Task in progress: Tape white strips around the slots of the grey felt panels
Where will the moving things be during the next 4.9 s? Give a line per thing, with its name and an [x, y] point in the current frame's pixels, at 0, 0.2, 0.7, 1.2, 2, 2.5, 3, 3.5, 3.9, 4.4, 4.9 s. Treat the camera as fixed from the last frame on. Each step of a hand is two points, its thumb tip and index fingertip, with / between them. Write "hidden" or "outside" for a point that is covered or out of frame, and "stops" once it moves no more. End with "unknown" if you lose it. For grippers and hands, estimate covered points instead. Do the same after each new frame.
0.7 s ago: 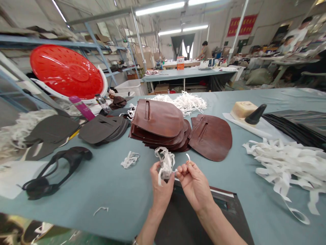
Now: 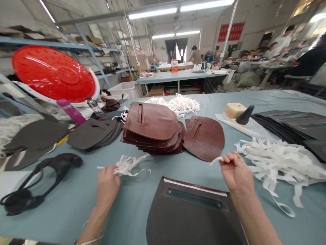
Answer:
grey felt panel with slot: [195, 216] [195, 216] [195, 216] [195, 216] [195, 216] [195, 216] [195, 216] [195, 216] [195, 216] [195, 216] [187, 221]
white tape strip: [218, 160] [212, 158] [190, 204] [194, 205] [195, 203] [196, 204] [197, 203] [196, 203] [193, 203] [199, 205] [186, 195]
left hand: [120, 172]/[121, 166] [129, 172]/[120, 160] [171, 194]/[170, 200] [170, 200]/[169, 205] [167, 197]/[166, 202] [168, 197]/[166, 202] [175, 215]/[177, 199] [187, 220]/[185, 202] [203, 224]/[202, 204] [191, 208]/[190, 197] [162, 184]/[159, 173]
right hand: [227, 153]/[230, 155] [215, 163]/[214, 164] [212, 212]/[210, 219] [222, 207]/[222, 213] [226, 209]/[227, 217] [226, 210]/[227, 217] [230, 213]/[230, 217] [230, 214]/[230, 217] [229, 213]/[228, 214] [215, 210]/[210, 210] [204, 204]/[202, 199]

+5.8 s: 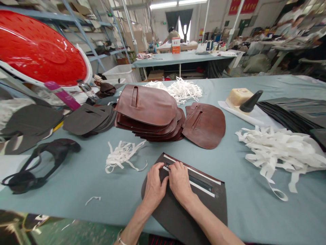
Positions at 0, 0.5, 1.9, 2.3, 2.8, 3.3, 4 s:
white tape strip: [193, 184] [192, 183] [183, 178] [190, 184] [189, 184] [188, 183] [116, 143]
left hand: [164, 176]/[164, 165] [166, 176]/[170, 170] [165, 177]/[168, 170] [170, 185]/[171, 180] [216, 203]/[220, 201] [222, 201]/[225, 199] [123, 146]/[120, 142]
right hand: [172, 172]/[169, 169] [171, 175]/[168, 172] [200, 187]/[198, 185] [221, 198]/[217, 200] [230, 192]/[224, 191] [229, 193]/[223, 190] [222, 193]/[217, 188]

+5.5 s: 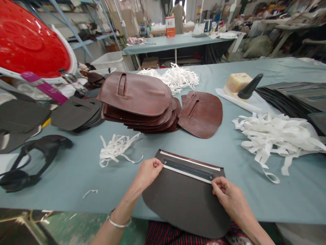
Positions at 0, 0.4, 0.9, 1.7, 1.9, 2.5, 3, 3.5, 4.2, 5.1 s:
grey felt panel with slot: [186, 195] [186, 195] [186, 195] [186, 195] [186, 195] [186, 195] [185, 194] [172, 185] [177, 187] [177, 187]
white tape strip: [187, 174] [187, 174] [188, 174] [187, 173] [188, 173] [186, 173] [182, 171] [174, 164] [185, 171] [174, 165]
left hand: [163, 165]/[162, 169] [162, 164]/[162, 168] [163, 164]/[162, 166] [176, 187]/[179, 170] [183, 188]/[182, 171] [203, 196]/[206, 179] [172, 167]/[173, 161] [149, 154]/[146, 146] [157, 164]/[159, 156] [159, 166]/[165, 158]
right hand: [214, 184]/[214, 190] [214, 184]/[215, 189] [214, 183]/[215, 188] [218, 183]/[218, 187] [218, 183]/[218, 188] [218, 183]/[218, 186] [193, 175]/[191, 178] [190, 171]/[190, 173] [164, 161]/[161, 157] [179, 169]/[174, 165]

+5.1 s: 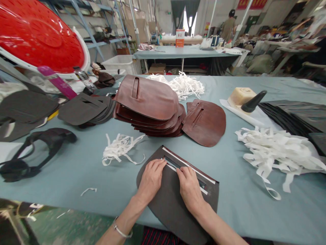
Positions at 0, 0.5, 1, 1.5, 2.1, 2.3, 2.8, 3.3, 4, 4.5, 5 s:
grey felt panel with slot: [177, 192] [177, 192] [177, 192] [177, 192] [177, 192] [177, 192] [176, 188] [190, 175] [196, 175] stops
white tape strip: [177, 170] [183, 175] [184, 177] [182, 176] [186, 178] [184, 177] [184, 176] [194, 182] hidden hidden [192, 181]
long white tape strip: hidden hidden hidden hidden hidden hidden hidden hidden [277, 180] [259, 171] [249, 166]
left hand: [161, 171]/[168, 162] [163, 171]/[168, 165] [162, 171]/[169, 165] [163, 171]/[169, 165] [176, 180]/[181, 173] [189, 195]/[190, 180] [187, 195]/[191, 182] [176, 178]/[181, 170] [258, 184]/[274, 179] [245, 166]/[243, 171] [226, 165]/[224, 165]
right hand: [181, 175]/[176, 171] [177, 178]/[175, 174] [209, 201]/[202, 196] [179, 178]/[176, 176] [210, 204]/[202, 193] [209, 203]/[200, 191] [207, 202]/[201, 199] [194, 206]/[199, 194] [277, 188]/[289, 173] [274, 171]/[259, 159] [263, 167]/[255, 156]

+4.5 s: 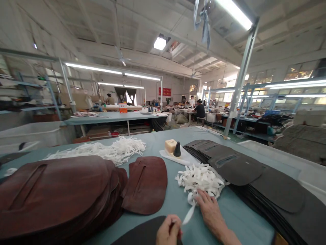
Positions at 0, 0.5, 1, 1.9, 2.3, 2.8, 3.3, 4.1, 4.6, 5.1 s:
long white tape strip: [189, 215] [178, 217] [166, 221] [166, 221] [166, 221] [165, 227] hidden hidden hidden hidden
left hand: [179, 217]/[181, 225] [161, 232]/[162, 232] outside outside outside outside outside outside unknown
right hand: [204, 204]/[194, 197] [198, 204]/[190, 195] [171, 223]/[166, 207] outside outside [170, 229]/[166, 221] [194, 222]/[198, 223] outside outside outside

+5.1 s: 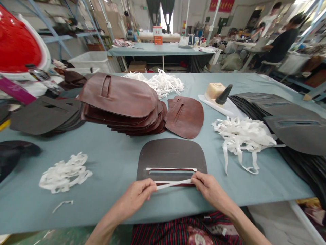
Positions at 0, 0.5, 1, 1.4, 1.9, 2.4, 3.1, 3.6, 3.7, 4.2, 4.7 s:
grey felt panel with slot: [172, 162] [172, 162] [172, 162] [172, 162] [172, 162] [172, 162] [165, 158] [161, 161] stops
white tape strip: [171, 169] [171, 169] [171, 169] [171, 169] [171, 169] [171, 169] [161, 164] [151, 166] stops
white tape strip: [173, 184] [171, 178] [171, 177] [172, 177] [172, 176] [172, 175] [162, 172] [160, 172] [161, 171] [155, 171] [169, 175]
left hand: [155, 186]/[152, 197] [147, 176]/[148, 181] [145, 176]/[145, 180] [145, 176]/[144, 179] [153, 188]/[156, 175] [161, 192]/[162, 176] [161, 190]/[162, 171] [145, 178]/[146, 169] [145, 179]/[146, 169] [143, 179]/[144, 171] [142, 180]/[145, 168]
right hand: [191, 180]/[194, 188] [194, 178]/[195, 183] [194, 176]/[197, 183] [195, 176]/[198, 182] [199, 177]/[199, 180] [200, 178]/[198, 180] [185, 179]/[177, 174] [181, 171]/[179, 175] [181, 170]/[179, 174] [165, 170]/[165, 174] [150, 175]/[145, 172]

